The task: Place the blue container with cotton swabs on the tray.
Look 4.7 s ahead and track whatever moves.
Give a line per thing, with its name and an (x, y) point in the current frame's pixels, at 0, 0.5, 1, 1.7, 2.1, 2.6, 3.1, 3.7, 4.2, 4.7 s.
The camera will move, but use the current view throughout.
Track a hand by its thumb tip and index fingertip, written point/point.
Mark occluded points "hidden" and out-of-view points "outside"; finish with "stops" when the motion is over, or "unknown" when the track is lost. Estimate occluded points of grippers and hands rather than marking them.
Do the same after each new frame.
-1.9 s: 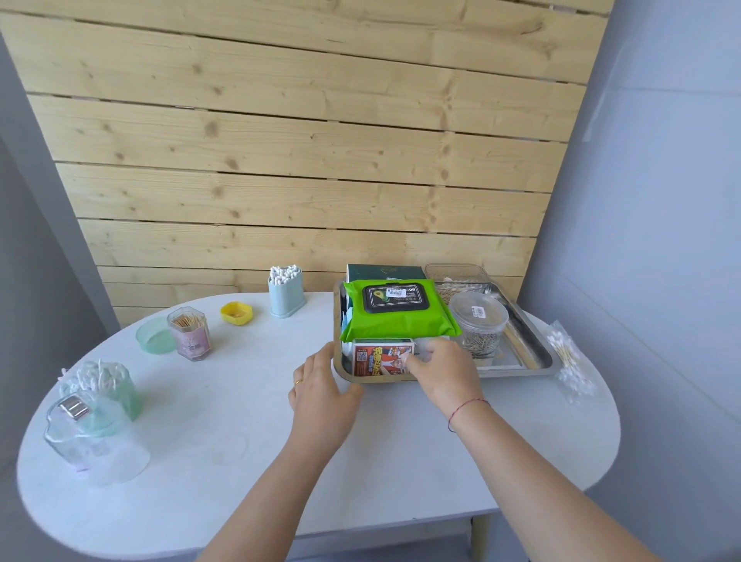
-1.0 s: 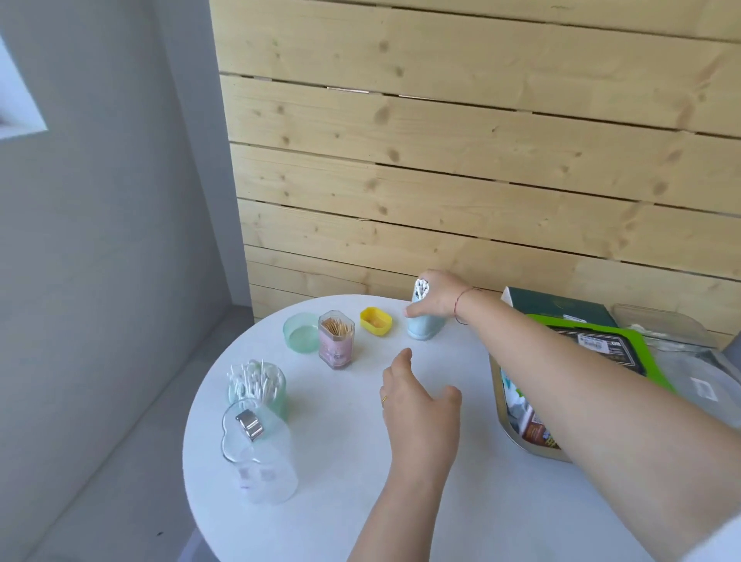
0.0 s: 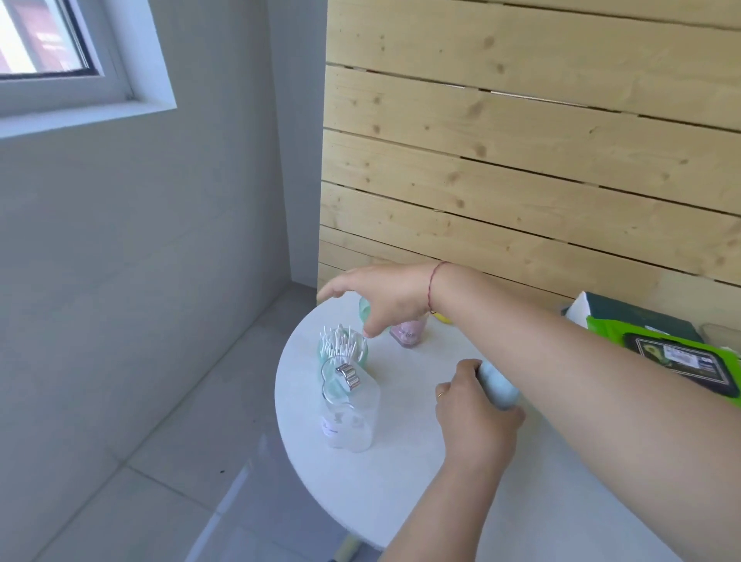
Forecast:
light blue cotton swab container: (498, 385) (516, 397) (538, 411) (583, 416) (599, 423) (632, 414) outside outside outside outside
clear plastic cover with silver knob: (348, 404) (327, 406) (495, 358) (739, 462) (704, 415) (656, 411) outside outside outside outside
right hand: (367, 326)/(319, 293) (315, 409)/(339, 350) (486, 360)/(510, 294) (734, 459)/outside (683, 398)/outside (641, 412)/(681, 356) outside outside outside outside

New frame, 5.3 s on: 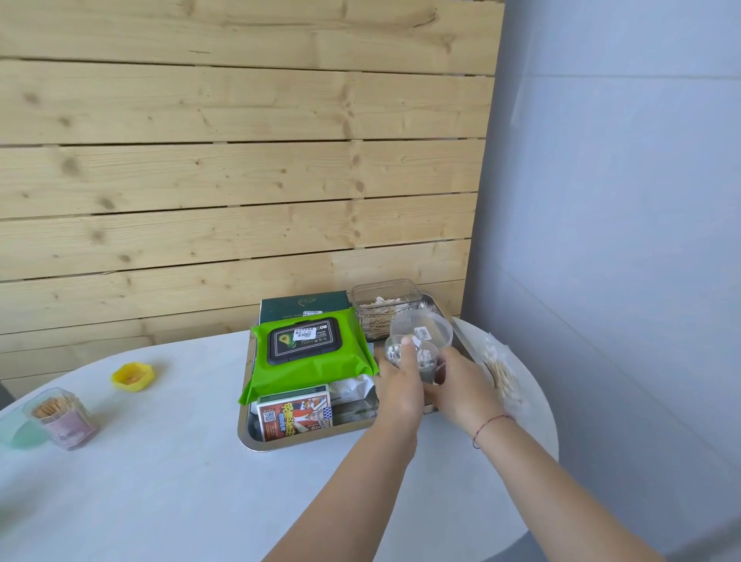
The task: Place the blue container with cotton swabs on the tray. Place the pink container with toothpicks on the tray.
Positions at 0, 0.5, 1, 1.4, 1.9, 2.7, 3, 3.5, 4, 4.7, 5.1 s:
light blue cotton swab container: (410, 357) (391, 349) (385, 341) (380, 327) stops
clear plastic cover with silver knob: (409, 351) (390, 342) (384, 333) (379, 321) stops
pink toothpick container: (63, 419) (63, 419) (63, 419) (63, 419) (63, 419) (63, 419) (61, 409) (198, 446) (280, 471) (258, 469) (264, 474)
yellow lid with pink top: (133, 377) (133, 377) (133, 377) (133, 377) (133, 377) (132, 375) (130, 376) (225, 400) (286, 440) (259, 438) (269, 438)
left hand: (408, 331)/(389, 345) (418, 346)/(386, 355) (418, 336)/(379, 344) (415, 322)/(373, 331) (402, 397)/(414, 383) (91, 398)/outside (73, 418)/(5, 397) (233, 462)/(197, 410) (317, 469)/(295, 432) (289, 458)/(259, 423) (289, 461)/(265, 420)
right hand: (410, 381)/(430, 373) (401, 371)/(416, 373) (431, 344)/(437, 327) (427, 346)/(426, 324) (436, 358)/(422, 345) (117, 395)/(147, 349) (120, 383)/(139, 352) (204, 437)/(209, 383) (261, 467)/(270, 407) (234, 452)/(237, 409) (242, 448)/(252, 407)

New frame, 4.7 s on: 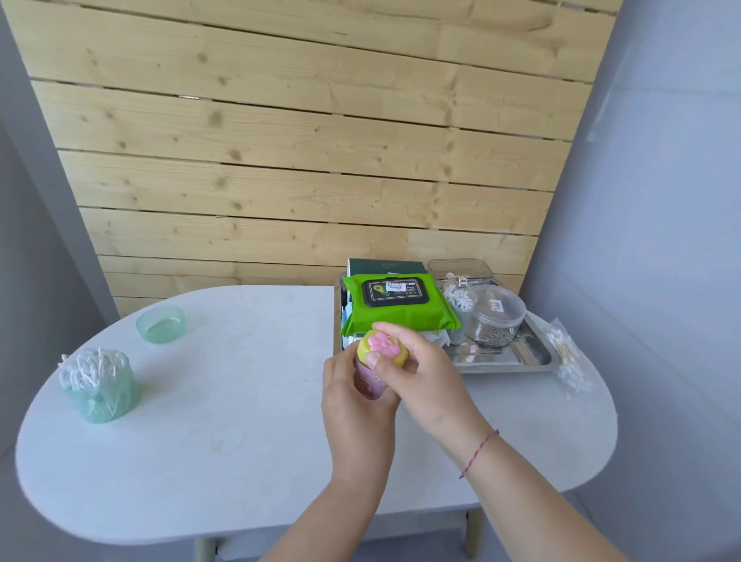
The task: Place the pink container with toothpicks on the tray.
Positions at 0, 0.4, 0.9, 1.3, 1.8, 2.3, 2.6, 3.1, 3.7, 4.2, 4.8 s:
pink toothpick container: (372, 378) (377, 381) (376, 378) (394, 365) (394, 375) (405, 371) (395, 372) (398, 365) (394, 370) (457, 357) (488, 342)
yellow lid with pink top: (382, 349) (388, 351) (387, 350) (399, 339) (398, 351) (413, 338) (405, 342) (401, 327) (396, 336) (462, 326) (486, 325)
left hand: (399, 373)/(378, 339) (399, 375)/(384, 338) (400, 371)/(382, 339) (419, 368)/(405, 324) (394, 332)/(405, 347) (414, 349)/(417, 352) (417, 379)/(411, 358) (417, 358)/(409, 340) (417, 363)/(403, 352) (466, 345)/(468, 335) (490, 352)/(486, 331)
right hand: (363, 355)/(365, 324) (370, 353)/(374, 326) (369, 344)/(371, 322) (390, 325)/(367, 331) (393, 333)/(382, 348) (404, 321)/(380, 352) (413, 317)/(397, 323) (403, 314)/(397, 310) (399, 326)/(392, 325) (458, 335)/(450, 317) (487, 342)/(486, 320)

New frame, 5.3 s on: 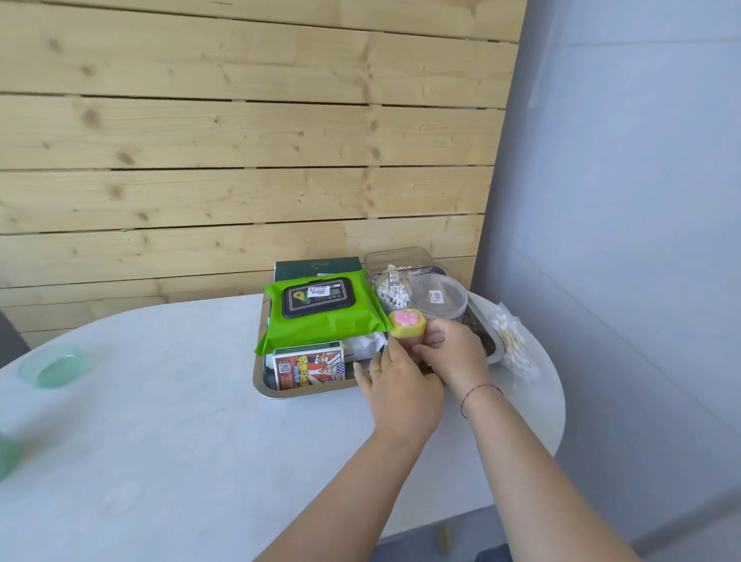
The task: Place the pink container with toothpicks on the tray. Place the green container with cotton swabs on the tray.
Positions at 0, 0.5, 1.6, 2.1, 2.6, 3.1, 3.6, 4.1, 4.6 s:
green translucent swab container: (7, 457) (7, 457) (13, 441) (215, 371) (335, 400) (333, 395) (339, 393) (323, 381) (318, 379)
green translucent round lid: (52, 365) (52, 365) (54, 364) (242, 359) (318, 371) (317, 371) (323, 371) (302, 359) (298, 360)
left hand: (416, 367)/(392, 341) (328, 400)/(358, 383) outside (212, 401)/(171, 350) (349, 424)/(324, 364) (349, 418)/(326, 379) (348, 430)/(332, 380) (335, 411)/(306, 353) (326, 409)/(301, 343)
right hand: (416, 352)/(416, 341) (450, 322)/(443, 312) (24, 388)/(63, 333) (226, 399)/(220, 327) (299, 406)/(296, 328) (305, 402)/(290, 333) (322, 403)/(299, 343) (296, 392)/(277, 330) (294, 349)/(275, 353)

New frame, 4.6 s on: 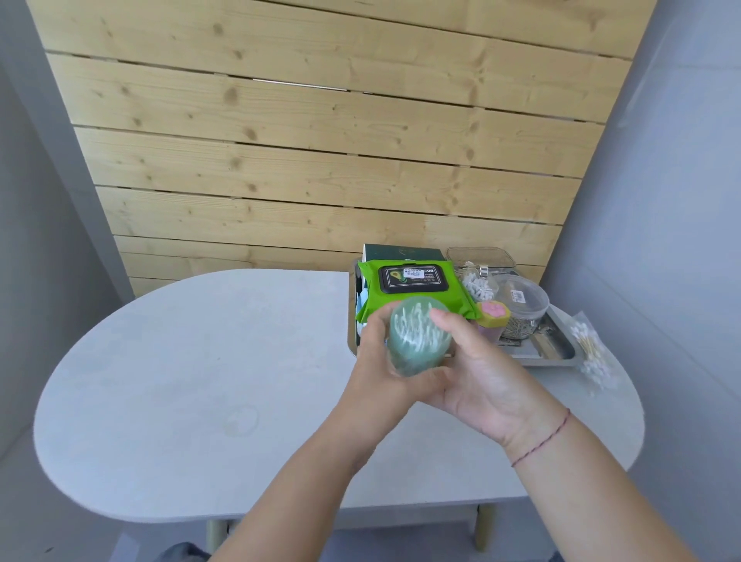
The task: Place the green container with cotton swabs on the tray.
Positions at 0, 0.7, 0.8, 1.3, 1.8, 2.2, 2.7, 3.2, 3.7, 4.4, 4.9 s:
green translucent swab container: (416, 350) (419, 360) (420, 360) (421, 361) (421, 355) (441, 344) (448, 341) (449, 345) (444, 360) (434, 356) (567, 303)
green translucent round lid: (419, 324) (417, 333) (417, 335) (420, 332) (423, 336) (459, 319) (466, 316) (467, 308) (459, 322) (447, 320) (569, 287)
left hand: (446, 370)/(424, 310) (439, 331)/(431, 309) (444, 336)/(430, 312) (436, 336)/(438, 315) (470, 376)/(427, 329) (458, 357)/(443, 302) (463, 359)/(435, 290) (447, 326)/(447, 282) (426, 321)/(453, 319) (420, 320)/(448, 310) (555, 328)/(573, 289)
right hand: (423, 313)/(396, 316) (434, 308)/(405, 320) (437, 310)/(413, 325) (435, 309)/(425, 319) (419, 308)/(404, 293) (457, 344)/(434, 282) (466, 342)/(440, 280) (465, 317)/(433, 271) (450, 339)/(416, 294) (428, 343)/(413, 279) (544, 329)/(560, 274)

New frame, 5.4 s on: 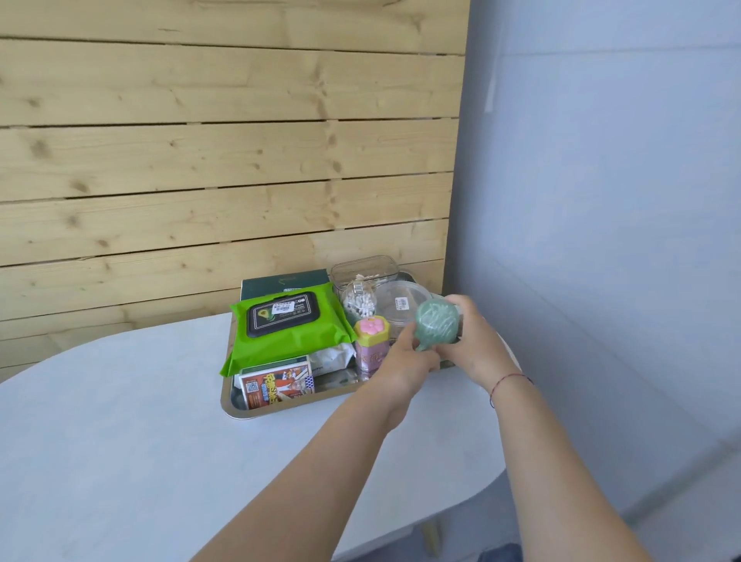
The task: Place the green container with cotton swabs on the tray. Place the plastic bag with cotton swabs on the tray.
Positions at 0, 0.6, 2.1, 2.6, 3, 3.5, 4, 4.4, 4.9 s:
plastic bag of cotton swabs: hidden hidden (474, 341) (474, 341) (494, 348) (420, 366) (352, 387) (343, 424) (342, 442)
left hand: (437, 368)/(441, 322) (420, 372)/(417, 361) (396, 334)/(378, 311) (388, 340)/(386, 317) (426, 351)/(418, 319) (393, 319)/(437, 338) (334, 391)/(355, 356) (339, 400)/(342, 398) (323, 419)/(344, 400)
right hand: (428, 349)/(438, 301) (447, 350)/(441, 318) (462, 340)/(470, 320) (463, 350)/(479, 337) (503, 363)/(501, 359) (437, 392)/(412, 353) (399, 347)/(384, 346) (379, 355)/(373, 370) (373, 404)/(360, 410)

